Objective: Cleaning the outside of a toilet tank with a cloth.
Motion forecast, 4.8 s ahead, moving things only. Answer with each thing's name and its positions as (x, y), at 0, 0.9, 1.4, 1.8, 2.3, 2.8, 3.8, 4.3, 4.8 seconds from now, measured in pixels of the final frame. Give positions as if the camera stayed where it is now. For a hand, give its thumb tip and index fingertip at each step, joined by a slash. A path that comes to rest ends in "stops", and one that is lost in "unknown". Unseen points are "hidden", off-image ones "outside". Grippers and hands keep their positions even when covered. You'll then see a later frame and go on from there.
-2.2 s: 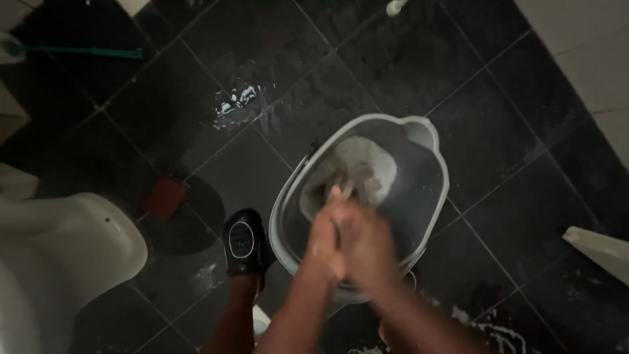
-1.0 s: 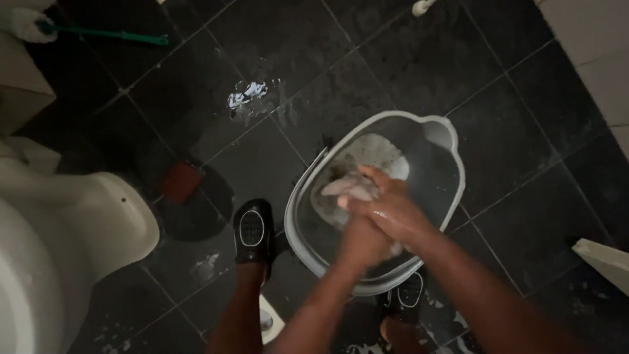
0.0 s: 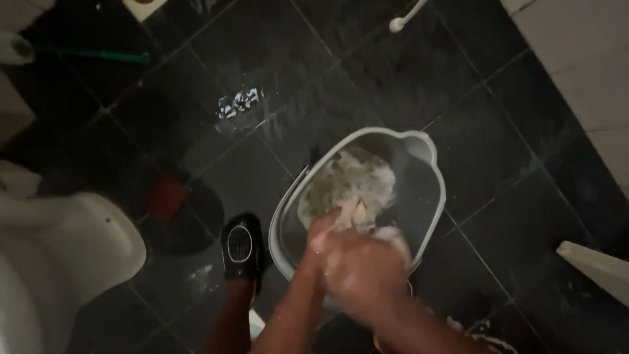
pale patterned cloth: (369, 231) (349, 221) (348, 201) (345, 177) (337, 182) (325, 209) (353, 234) (347, 243) (352, 214)
left hand: (345, 206)/(359, 212) (344, 232)/(359, 222) (339, 199)/(347, 195) (335, 167)/(328, 163) (325, 189)/(324, 186) (311, 212)/(331, 222) (350, 222)/(354, 222) (338, 220)/(347, 216) (349, 224)/(358, 227)
right hand: (340, 228)/(345, 232) (295, 275)/(325, 268) (370, 175)/(365, 191) (361, 175)/(366, 173) (344, 180)/(361, 172) (337, 215)/(336, 211) (348, 216)/(341, 208) (341, 223)/(342, 222) (356, 214)/(352, 218)

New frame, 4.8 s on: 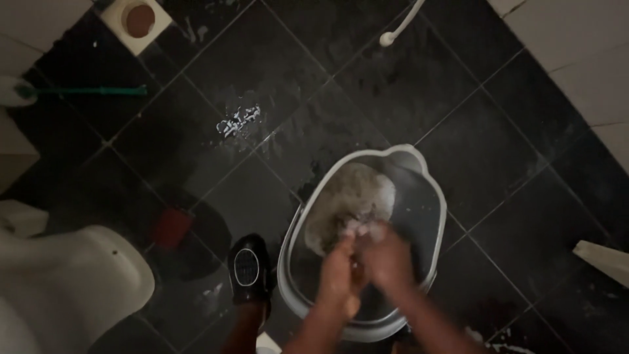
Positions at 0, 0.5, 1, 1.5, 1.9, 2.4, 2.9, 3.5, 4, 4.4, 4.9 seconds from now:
pale patterned cloth: (360, 230) (351, 254) (373, 188) (341, 228) (336, 247) (345, 277) outside outside outside outside outside
left hand: (357, 240)/(367, 243) (345, 236)/(358, 236) (319, 223)/(335, 231) (322, 225)/(334, 230) (321, 221)/(329, 234) (329, 274)/(332, 265) outside outside outside outside outside
right hand: (363, 230)/(360, 234) (348, 243)/(353, 245) (375, 188)/(381, 181) (351, 213)/(360, 209) (335, 254)/(330, 250) (358, 255)/(339, 264) outside/(337, 341) unknown

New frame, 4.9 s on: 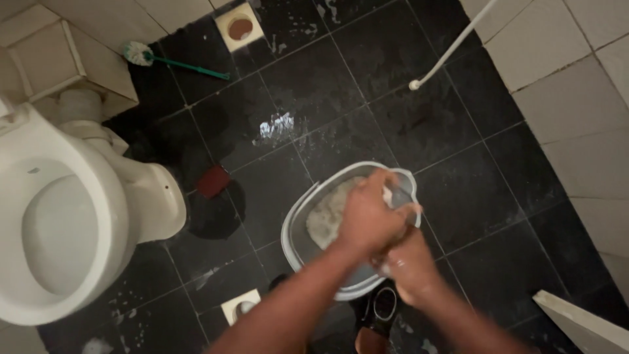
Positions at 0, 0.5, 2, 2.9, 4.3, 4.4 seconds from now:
pale patterned cloth: (391, 221) (387, 232) (380, 206) (353, 198) (351, 259) (355, 262)
gray plastic bucket: (348, 229) (348, 229) (348, 229) (348, 229) (375, 211) (382, 213)
small cream soap bar: hidden hidden hidden hidden (371, 207) (363, 218)
left hand: (408, 208)/(396, 185) (401, 220)/(417, 192) (386, 194)/(381, 197) (327, 180)/(326, 184) (322, 234)/(318, 242) (330, 239)/(337, 246)
right hand: (375, 242)/(375, 235) (378, 260)/(368, 257) (376, 238)/(381, 226) (363, 193)/(358, 177) (368, 217)/(362, 210) (361, 226)/(356, 220)

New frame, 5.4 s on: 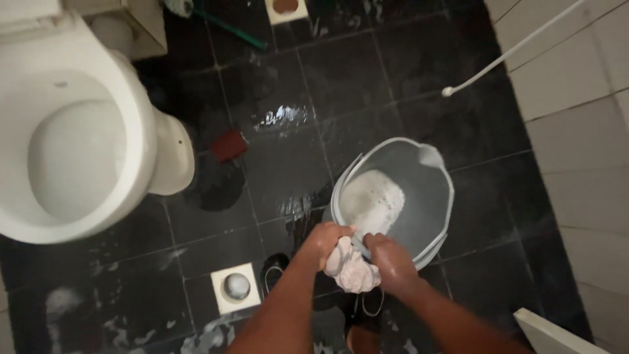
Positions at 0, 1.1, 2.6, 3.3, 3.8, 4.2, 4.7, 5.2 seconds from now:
pale patterned cloth: (352, 267) (277, 265) (277, 271) (299, 259) (383, 239) (419, 235) (434, 194) (427, 185)
gray plastic bucket: (393, 205) (254, 252) (202, 323) (238, 281) (427, 183) (479, 189) (516, 161) (521, 163)
left hand: (352, 226)/(351, 232) (230, 244)/(246, 235) (256, 235)/(233, 245) (276, 223)/(262, 231) (378, 196)/(369, 205) (425, 202)/(416, 204) (450, 171)/(446, 168) (450, 167)/(437, 162)
right hand: (361, 262)/(365, 246) (286, 227)/(279, 226) (280, 263)/(271, 262) (302, 242)/(295, 241) (397, 239)/(393, 233) (436, 234)/(435, 221) (456, 198)/(454, 192) (459, 193)/(454, 184)

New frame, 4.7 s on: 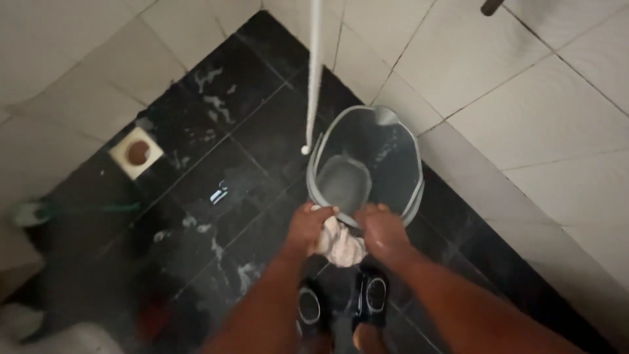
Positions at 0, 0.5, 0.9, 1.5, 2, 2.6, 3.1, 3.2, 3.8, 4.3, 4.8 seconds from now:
pale patterned cloth: (341, 243) (333, 234) (336, 234) (351, 239) (443, 228) (601, 304) outside outside outside outside hidden
gray plastic bucket: (365, 167) (378, 155) (383, 156) (382, 166) stops
small cream soap bar: hidden hidden hidden (391, 223) (464, 196) outside outside outside outside outside hidden
left hand: (335, 209)/(334, 205) (336, 200)/(328, 199) (339, 201)/(325, 197) (346, 201)/(341, 210) (449, 204)/(405, 189) (602, 304)/(523, 230) outside outside outside unknown
right hand: (363, 229)/(359, 223) (365, 217)/(356, 209) (363, 227)/(357, 212) (380, 209)/(379, 201) (449, 209)/(438, 203) outside outside outside outside outside unknown

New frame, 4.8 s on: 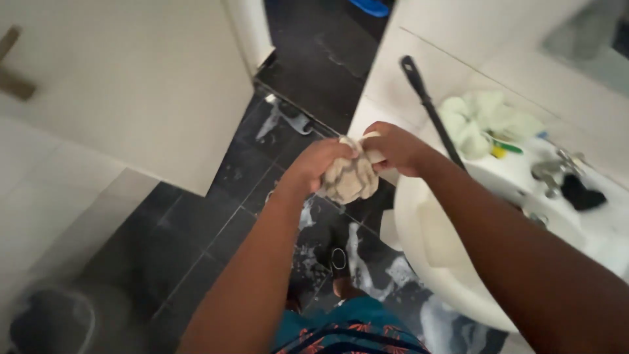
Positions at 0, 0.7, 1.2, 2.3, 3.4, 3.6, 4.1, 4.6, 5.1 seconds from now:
pale patterned cloth: (350, 175) (398, 207) (396, 229) (250, 172) (65, 169) (61, 165) (4, 154) outside outside
small cream soap bar: (372, 144) (431, 193) (426, 230) hidden hidden hidden hidden hidden hidden
left hand: (354, 154)/(357, 152) (419, 184)/(414, 190) (428, 205)/(416, 211) (231, 139)/(248, 151) (72, 175)/(59, 169) (43, 188)/(37, 183) outside/(1, 157) outside outside
right hand: (362, 146)/(361, 144) (427, 196)/(424, 187) (433, 241)/(435, 236) (270, 152)/(269, 155) (75, 155)/(70, 158) (49, 149)/(42, 147) (18, 139)/(10, 139) (3, 129)/(2, 131) outside

